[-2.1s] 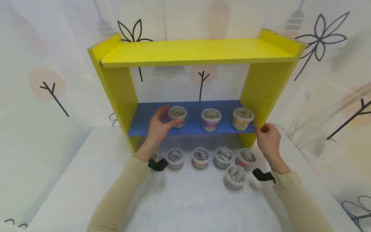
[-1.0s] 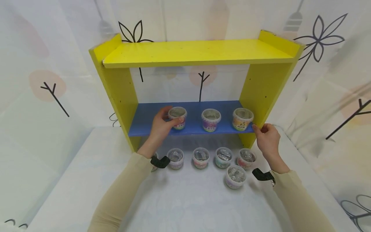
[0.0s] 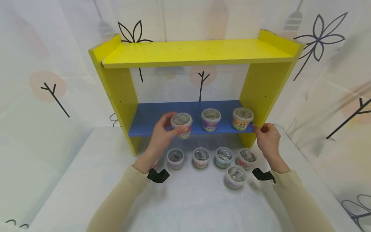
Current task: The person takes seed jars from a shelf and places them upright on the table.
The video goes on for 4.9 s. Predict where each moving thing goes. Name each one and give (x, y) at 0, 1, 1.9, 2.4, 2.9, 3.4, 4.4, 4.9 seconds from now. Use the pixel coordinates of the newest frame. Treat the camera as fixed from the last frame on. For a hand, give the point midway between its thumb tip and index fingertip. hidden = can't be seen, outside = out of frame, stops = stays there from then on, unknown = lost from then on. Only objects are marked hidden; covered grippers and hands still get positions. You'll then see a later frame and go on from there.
seed jar with pink label: (182, 124) (198, 148) (212, 173) (215, 177) stops
left hand: (186, 120) (202, 144) (217, 172) (220, 176) (220, 175) (217, 170) (202, 139) (200, 126)

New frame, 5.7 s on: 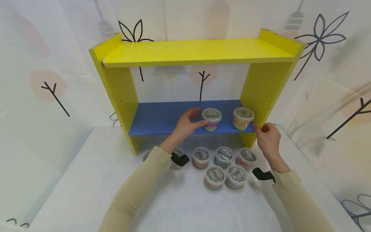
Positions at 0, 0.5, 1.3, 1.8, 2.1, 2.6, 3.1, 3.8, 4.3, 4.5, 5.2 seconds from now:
seed jar with purple label: (212, 119) (211, 119) (207, 119) (201, 123) (198, 127) (191, 137) (185, 146) (186, 161) (187, 169) (187, 172) (187, 177)
left hand: (209, 114) (214, 114) (211, 115) (205, 119) (201, 124) (195, 135) (190, 145) (190, 160) (191, 168) (191, 171) (192, 176)

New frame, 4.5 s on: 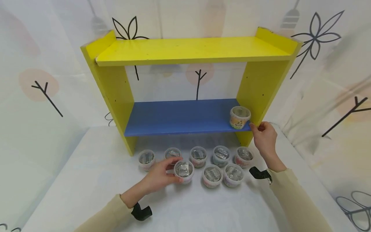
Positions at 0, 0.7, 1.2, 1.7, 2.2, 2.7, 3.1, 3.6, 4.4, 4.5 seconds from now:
left hand: (188, 171) (189, 176) (188, 175) (187, 172) (189, 159) (204, 141) (216, 127) (228, 115) (249, 110) (250, 112)

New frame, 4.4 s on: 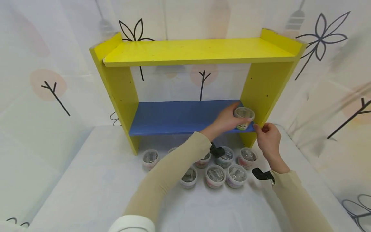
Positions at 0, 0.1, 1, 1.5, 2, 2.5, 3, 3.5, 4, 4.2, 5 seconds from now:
seed jar with orange label: (243, 118) (244, 118) (239, 117) (231, 119) (207, 123) (176, 134) (159, 144) (158, 155) (159, 164) (159, 168) (162, 179)
left hand: (253, 111) (254, 112) (245, 110) (238, 113) (214, 119) (182, 132) (164, 141) (163, 152) (165, 163) (165, 166) (167, 177)

